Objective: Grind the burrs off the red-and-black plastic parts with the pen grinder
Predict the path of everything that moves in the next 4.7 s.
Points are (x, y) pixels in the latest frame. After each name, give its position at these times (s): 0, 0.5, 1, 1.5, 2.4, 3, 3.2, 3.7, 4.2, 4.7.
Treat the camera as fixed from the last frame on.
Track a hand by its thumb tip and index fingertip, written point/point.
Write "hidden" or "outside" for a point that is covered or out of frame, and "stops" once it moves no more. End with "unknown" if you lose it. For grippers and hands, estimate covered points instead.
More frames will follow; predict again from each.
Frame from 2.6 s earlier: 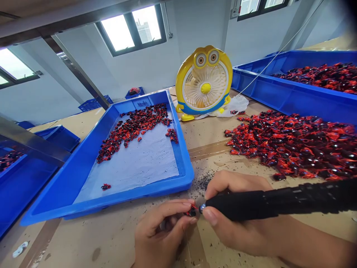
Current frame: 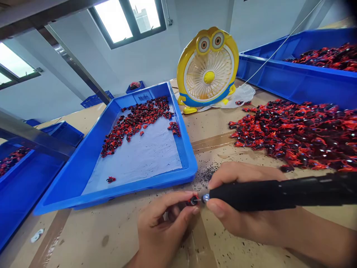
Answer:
black pen grinder: (276, 194) (276, 197) (279, 209) (291, 195) (293, 201) (283, 204) (283, 206) (280, 200) (279, 197) (277, 196)
right hand: (205, 197)/(212, 193) (206, 198)/(213, 196) (208, 205)/(214, 204) (235, 196)/(233, 188) (230, 202)/(232, 195) (213, 199)/(213, 196) (209, 200)/(211, 196) (203, 198)/(207, 193) (204, 199)/(206, 194) (204, 200)/(206, 197)

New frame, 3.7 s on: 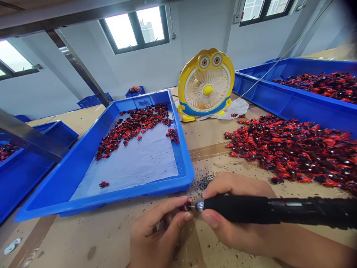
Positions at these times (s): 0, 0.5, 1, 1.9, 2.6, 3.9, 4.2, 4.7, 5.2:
black pen grinder: (271, 210) (270, 207) (268, 206) (268, 205) (265, 205) (278, 210) (273, 212) (268, 217) (257, 208)
red-and-black plastic part: (186, 205) (186, 206) (187, 208) (186, 206) (188, 209) (185, 212) (187, 211) (190, 213) (191, 213)
left hand: (185, 209)/(187, 202) (186, 210)/(186, 201) (186, 211)/(186, 202) (184, 209)/(188, 202) (185, 210)/(186, 203) (187, 212)/(183, 206) (188, 212)/(188, 207) (188, 212)/(191, 210) (191, 213)/(192, 209)
right hand: (200, 206)/(204, 201) (200, 207)/(203, 203) (200, 208)/(203, 206) (204, 206)/(208, 203) (199, 208)/(205, 202) (230, 212)/(228, 201) (214, 210)/(221, 205) (206, 214)/(212, 208) (202, 207)/(208, 206)

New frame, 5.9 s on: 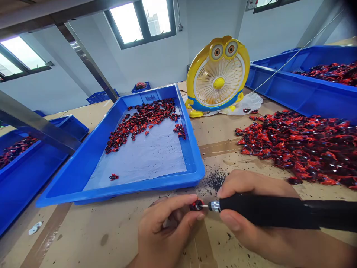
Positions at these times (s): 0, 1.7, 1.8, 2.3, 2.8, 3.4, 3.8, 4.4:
black pen grinder: (282, 211) (300, 210) (303, 211) (303, 211) (289, 219) (289, 216) (286, 212) (298, 211)
left hand: (198, 208)/(198, 201) (204, 213)/(198, 204) (205, 214)/(198, 204) (201, 213)/(198, 205) (197, 210)/(202, 202) (196, 207)/(197, 200) (197, 206)/(198, 198) (192, 204)/(192, 198)
right hand: (217, 206)/(222, 202) (253, 213)/(243, 198) (259, 216)/(247, 200) (215, 212)/(226, 181) (219, 210)/(225, 205) (215, 208)/(222, 203) (216, 208)/(222, 201) (243, 205)/(242, 194)

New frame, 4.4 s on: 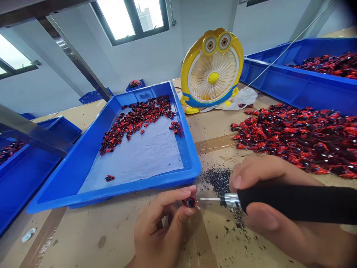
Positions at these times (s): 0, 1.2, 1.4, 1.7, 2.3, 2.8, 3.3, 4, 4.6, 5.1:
black pen grinder: (292, 203) (296, 206) (297, 207) (297, 208) (299, 219) (284, 209) (285, 195) (287, 200) (290, 202) (290, 209)
red-and-black plastic part: (190, 202) (196, 209) (196, 206) (199, 205) (200, 207) (197, 203) (197, 202) (196, 203) stops
left hand: (189, 202)/(189, 195) (194, 204)/(192, 212) (195, 204)/(193, 210) (203, 209)/(200, 198) (203, 211)/(202, 201) (198, 208)/(201, 196) (198, 208)/(201, 196) (197, 207)/(199, 196) (195, 208)/(195, 200) (195, 208)/(193, 199)
right hand: (238, 200)/(237, 189) (260, 205)/(246, 188) (248, 205)/(243, 188) (212, 219)/(223, 182) (224, 213)/(235, 204) (215, 202)/(220, 200) (215, 197)/(221, 197) (218, 195)/(223, 195) (219, 202)/(227, 198) (214, 204)/(222, 201)

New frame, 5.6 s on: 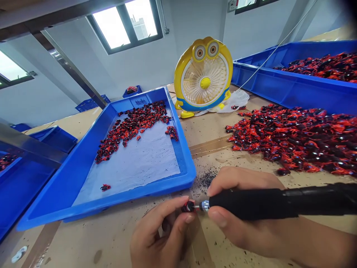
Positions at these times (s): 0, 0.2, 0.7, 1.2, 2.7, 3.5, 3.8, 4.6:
black pen grinder: (276, 203) (275, 202) (274, 196) (281, 197) (278, 216) (279, 214) (278, 213) (278, 210)
left hand: (190, 210)/(187, 200) (190, 208)/(188, 200) (189, 206)/(186, 198) (189, 207)/(187, 201) (188, 211)/(191, 208) (186, 210)/(187, 203) (187, 208)/(188, 200) (190, 210)/(186, 198)
right hand: (205, 209)/(210, 201) (205, 208)/(212, 202) (198, 207)/(206, 196) (216, 199)/(223, 192) (215, 205)/(218, 205) (215, 205)/(218, 205) (207, 206)/(215, 206) (207, 207)/(214, 201)

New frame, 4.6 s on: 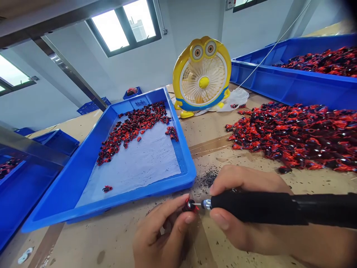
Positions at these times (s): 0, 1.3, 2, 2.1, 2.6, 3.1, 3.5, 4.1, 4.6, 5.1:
black pen grinder: (277, 208) (281, 196) (279, 200) (279, 200) (281, 205) (280, 216) (280, 223) (284, 215) (294, 214) (280, 220)
red-and-black plastic part: (190, 205) (186, 205) (191, 211) (192, 210) (192, 210) (193, 210) (193, 209) (190, 209) (190, 210) (192, 212)
left hand: (191, 209)/(187, 198) (188, 204)/(180, 204) (194, 211)/(188, 208) (193, 209)/(188, 207) (190, 209)/(189, 205) (190, 211)/(188, 207) (193, 213)/(188, 205) (189, 209)/(185, 205) (191, 209)/(184, 206) (190, 212)/(188, 212)
right hand: (206, 206)/(213, 200) (223, 197)/(222, 188) (230, 203)/(231, 192) (229, 205)/(228, 194) (231, 207)/(231, 195) (217, 207)/(220, 205) (220, 210)/(226, 213) (201, 215)/(214, 194) (226, 209)/(241, 200) (212, 216)/(222, 211)

